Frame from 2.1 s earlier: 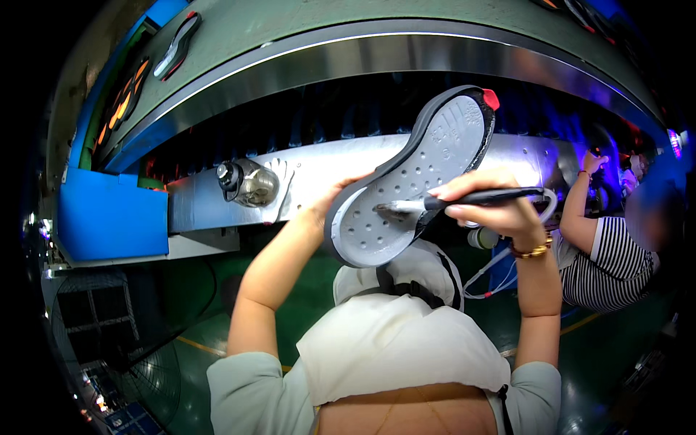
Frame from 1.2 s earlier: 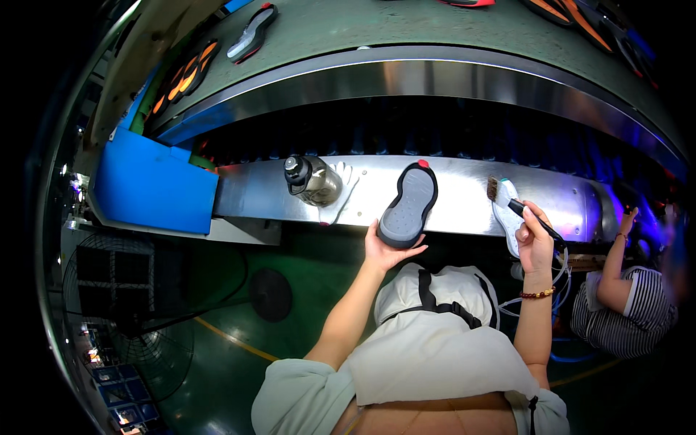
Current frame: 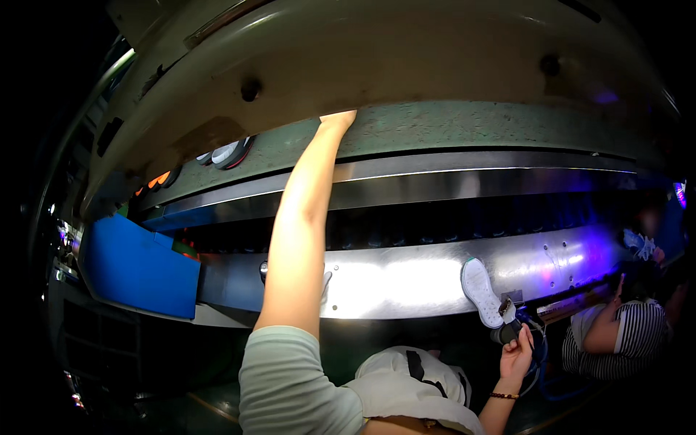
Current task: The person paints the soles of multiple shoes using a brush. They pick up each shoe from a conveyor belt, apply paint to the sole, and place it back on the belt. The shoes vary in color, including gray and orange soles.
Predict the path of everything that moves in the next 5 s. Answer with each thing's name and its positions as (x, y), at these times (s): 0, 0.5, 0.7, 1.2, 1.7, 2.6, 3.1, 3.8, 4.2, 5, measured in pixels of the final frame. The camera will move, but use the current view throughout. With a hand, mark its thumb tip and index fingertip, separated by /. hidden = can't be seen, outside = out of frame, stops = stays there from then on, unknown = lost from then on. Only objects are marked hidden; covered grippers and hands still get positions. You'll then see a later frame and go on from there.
black-handled brush with feed tube: (515, 324) (519, 277) (517, 283) (498, 300) (472, 245) (479, 307) (488, 294) (486, 332) (503, 323) (476, 304)
gray and black sole with red tip: (347, 139) (359, 167) (341, 212) (386, 285) (438, 302) (444, 307) (425, 281) (412, 250) (403, 232) (434, 219)
left hand: (360, 92)/(349, 78) (325, 208)/(313, 194) (310, 274)/(326, 241) (342, 298)/(380, 255) (386, 267)/(426, 250) (381, 265)/(427, 240) (357, 260)/(393, 228) unknown
right hand: (525, 329)/(526, 322) (522, 283)/(522, 272) (517, 285)/(517, 273) (504, 303)/(501, 288) (460, 248)/(458, 237) (460, 310)/(458, 297) (475, 312)/(472, 301) (480, 339)/(479, 329) (498, 335)/(495, 323) (478, 307)/(476, 297)

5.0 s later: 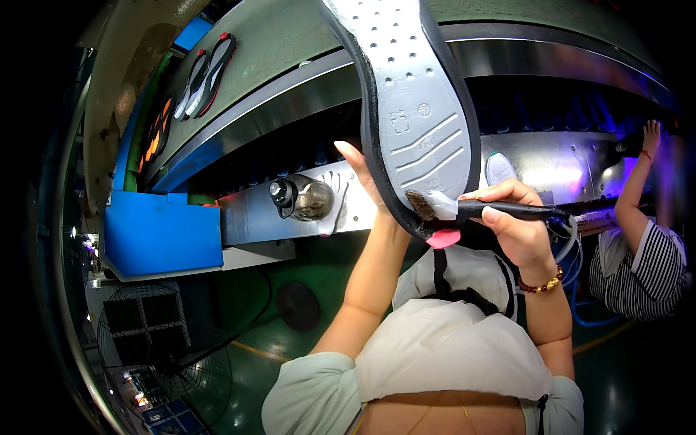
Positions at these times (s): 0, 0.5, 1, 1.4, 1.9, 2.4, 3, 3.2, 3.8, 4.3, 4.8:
black-handled brush with feed tube: (484, 210) (482, 227) (495, 213) (503, 199) (524, 209) (543, 209) (496, 174) (506, 176) (504, 163) (494, 145) (509, 244)
gray and black sole with red tip: (411, 103) (418, 99) (442, 100) (481, 115) (490, 179) (470, 185) (442, 199) (454, 198) (461, 180) (467, 197) (444, 184)
left hand: (338, 150)/(400, 113) (374, 167)/(411, 137) (374, 160)/(412, 136) (401, 133)/(439, 130) (440, 169)/(462, 173) (403, 174)/(427, 177) (430, 162)/(462, 162) (459, 172)/(475, 174) (438, 160)/(465, 162) (418, 169)/(464, 159) (390, 169)/(435, 151)
right hand: (487, 214)/(483, 200) (477, 233)/(474, 220) (488, 224)/(481, 211) (501, 217)/(492, 205) (518, 238)/(506, 229) (537, 228)/(525, 218) (494, 179)/(490, 170) (507, 180)/(502, 168) (504, 167)/(500, 158) (489, 144)/(486, 136) (498, 247)/(496, 238)

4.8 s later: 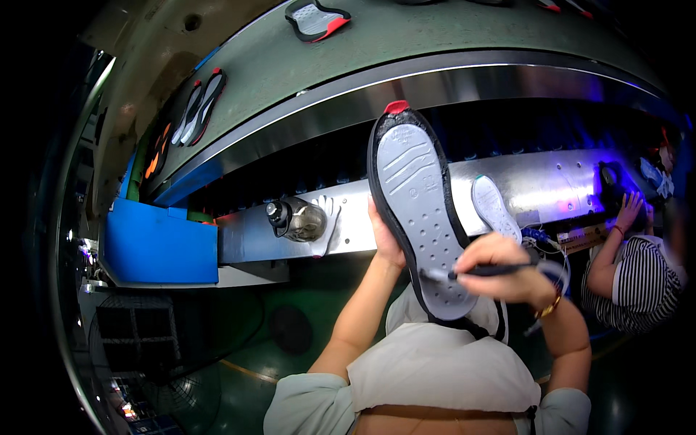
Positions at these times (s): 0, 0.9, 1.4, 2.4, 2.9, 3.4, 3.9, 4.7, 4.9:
black-handled brush with feed tube: (478, 271) (478, 252) (494, 243) (495, 261) (497, 264) (510, 240) (527, 240) (501, 211) (532, 202)
gray and black sole with red tip: (420, 212) (407, 180) (388, 171) (435, 154) (469, 210) (451, 230) (433, 236) (436, 223) (375, 164)
left hand: (367, 198)/(412, 180) (344, 183)/(395, 140) (320, 179)/(365, 124) (375, 186)/(412, 167) (450, 184)/(467, 195) (449, 193)/(458, 208) (410, 205)/(421, 211) (402, 215)/(421, 219) (316, 184)/(352, 173)
right hand: (466, 273)/(464, 265) (471, 258)/(468, 249) (486, 258)/(483, 245) (489, 278)/(484, 267) (495, 282)/(486, 275) (510, 260)/(500, 256) (525, 251)/(516, 244) (496, 212)/(495, 201) (539, 212)/(531, 199)

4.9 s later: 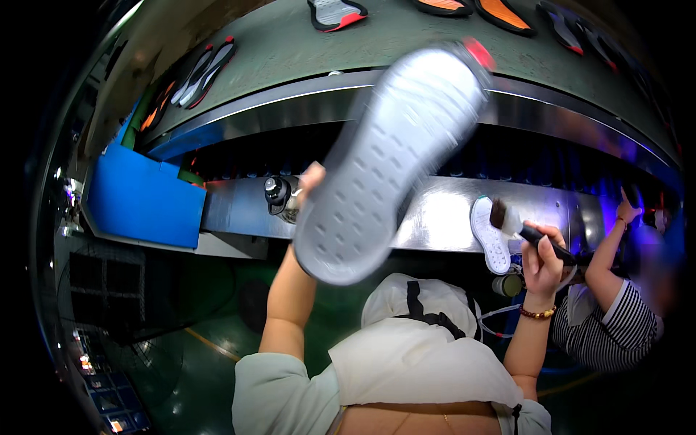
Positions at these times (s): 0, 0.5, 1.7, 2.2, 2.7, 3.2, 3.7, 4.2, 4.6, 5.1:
black-handled brush with feed tube: (533, 235) (517, 248) (505, 239) (511, 239) (500, 245) (523, 235) (495, 188) (505, 206) (505, 203) (486, 269)
gray and black sole with red tip: (391, 163) (233, 57) stops
gray and black sole with red tip: (337, 13) (337, 13) (309, 162) (320, 240) (311, 227) (468, 214) (467, 244) (446, 246) (454, 250) (443, 250)
left hand: (327, 170)/(365, 167) (310, 28)/(312, 28) (279, 227)/(294, 193) (269, 232)/(314, 196) (254, 220)/(276, 195) (404, 177)/(446, 168) (417, 200)/(474, 203) (401, 197)/(461, 197) (409, 199)/(475, 200) (391, 199)/(458, 190)
right hand: (537, 245)/(532, 232) (526, 252)/(523, 242) (515, 240)/(510, 233) (516, 242)/(514, 229) (498, 246)/(498, 238) (527, 238)/(525, 226) (486, 191)/(487, 181) (494, 215)/(491, 203) (504, 213)/(499, 200) (488, 264)/(485, 248)

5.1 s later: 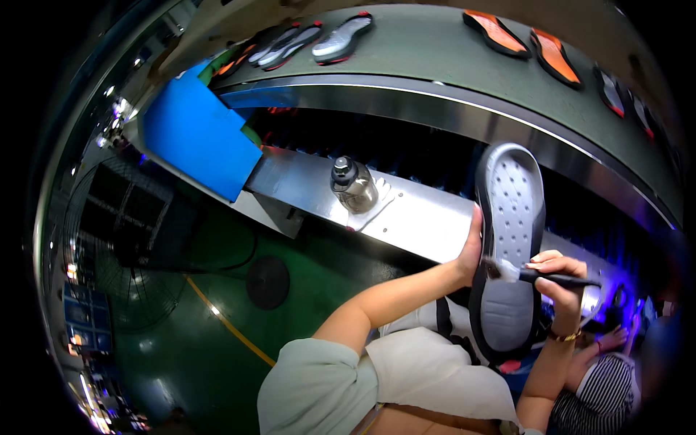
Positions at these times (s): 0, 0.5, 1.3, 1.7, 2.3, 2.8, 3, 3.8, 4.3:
black-handled brush with feed tube: (538, 276) (538, 266) (535, 301) (531, 318) (531, 287) (528, 283) (537, 279) (533, 299) (554, 290)
gray and black sole with red tip: (508, 253) (495, 227) (485, 206) (493, 192) (527, 189) (532, 188) (532, 187) (524, 268) (505, 270)
left hand: (473, 203)/(521, 214) (448, 182)/(493, 179) (438, 154)/(476, 144) (443, 130)/(484, 127) (464, 212)/(498, 204) (473, 198)/(498, 197) (473, 194)/(497, 194) (505, 229)/(517, 245) (476, 233)/(491, 239)
right hand: (540, 272)/(541, 258) (531, 273)/(533, 261) (526, 311)/(530, 300) (528, 321)/(530, 309) (531, 291)/(532, 279) (530, 285)/(531, 272) (534, 286)/(535, 272) (525, 312)/(522, 301) (541, 307)/(539, 299)

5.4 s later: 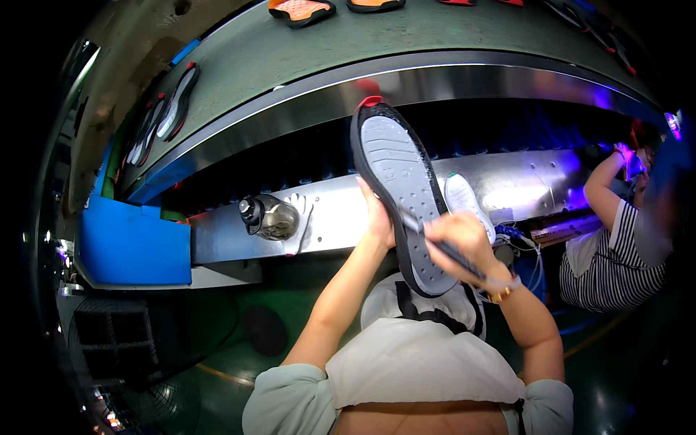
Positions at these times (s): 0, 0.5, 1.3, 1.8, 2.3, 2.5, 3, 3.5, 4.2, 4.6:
black-handled brush with feed tube: (440, 245) (458, 241) (472, 246) (452, 241) (474, 231) (481, 232) (504, 233) (506, 212) (479, 213) (515, 205)
gray and black sole with red tip: (402, 198) (385, 188) (343, 159) (399, 136) (438, 185) (433, 199) (423, 211) (417, 213) (416, 201) (375, 45)
left hand: (357, 177)/(406, 167) (330, 178)/(377, 146) (284, 167)/(321, 123) (351, 175)/(378, 163) (405, 166)/(425, 177) (409, 177)/(423, 193) (387, 192)/(400, 200) (365, 201)/(381, 205) (371, 201)/(389, 202) (348, 31)/(376, 29)
right hand: (434, 242)/(434, 234) (447, 241)/(443, 228) (468, 255)/(462, 241) (448, 256)/(442, 239) (468, 249)/(458, 240) (474, 249)/(466, 242) (495, 243)/(487, 235) (500, 226)/(492, 216) (475, 219)/(468, 209) (523, 205)/(517, 198)

